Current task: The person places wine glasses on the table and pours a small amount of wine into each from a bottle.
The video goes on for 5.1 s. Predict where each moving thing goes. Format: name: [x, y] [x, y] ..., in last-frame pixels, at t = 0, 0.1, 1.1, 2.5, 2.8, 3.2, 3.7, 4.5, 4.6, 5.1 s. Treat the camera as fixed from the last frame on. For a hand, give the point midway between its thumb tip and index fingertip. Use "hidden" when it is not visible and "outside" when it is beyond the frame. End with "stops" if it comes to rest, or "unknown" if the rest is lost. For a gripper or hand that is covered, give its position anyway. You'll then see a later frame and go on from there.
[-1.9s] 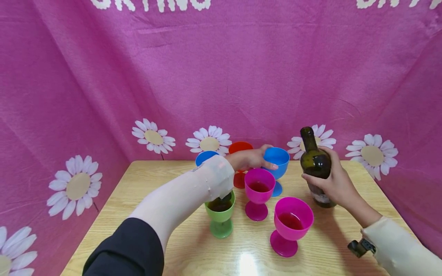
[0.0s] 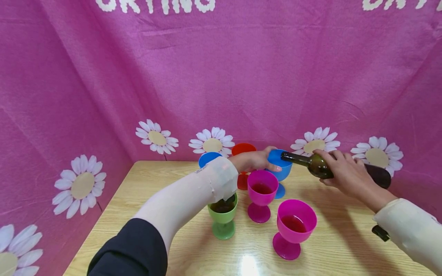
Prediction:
dark green glass wine bottle: [336, 169] [337, 168] [341, 163] stops

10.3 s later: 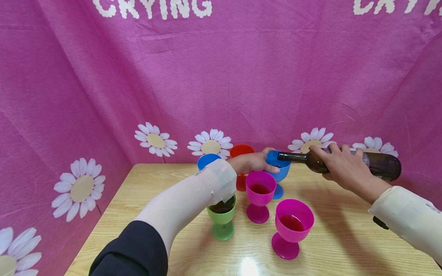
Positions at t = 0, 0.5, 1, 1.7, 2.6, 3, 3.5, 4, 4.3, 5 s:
dark green glass wine bottle: [339, 163] [339, 163] [339, 163] [339, 162] [339, 162] [339, 162] [338, 164] [335, 169] [332, 172] [319, 177]
right hand: [313, 162] [314, 162] [314, 162] [313, 162] [313, 162] [313, 163] [312, 163] [311, 165] [310, 167] [306, 167]

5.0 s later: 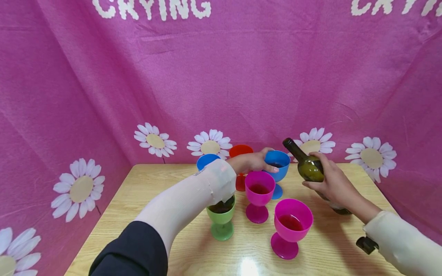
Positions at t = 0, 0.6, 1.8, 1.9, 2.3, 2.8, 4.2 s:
right hand: [305, 167] [309, 163] [312, 170] [313, 170] [316, 171] stops

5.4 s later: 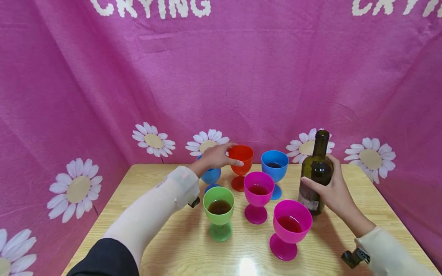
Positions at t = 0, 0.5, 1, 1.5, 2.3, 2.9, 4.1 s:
dark green glass wine bottle: [316, 176] [312, 161] [305, 156] [307, 153] [303, 152] stops
right hand: [312, 164] [299, 151] [290, 152] [286, 151] [282, 153] stops

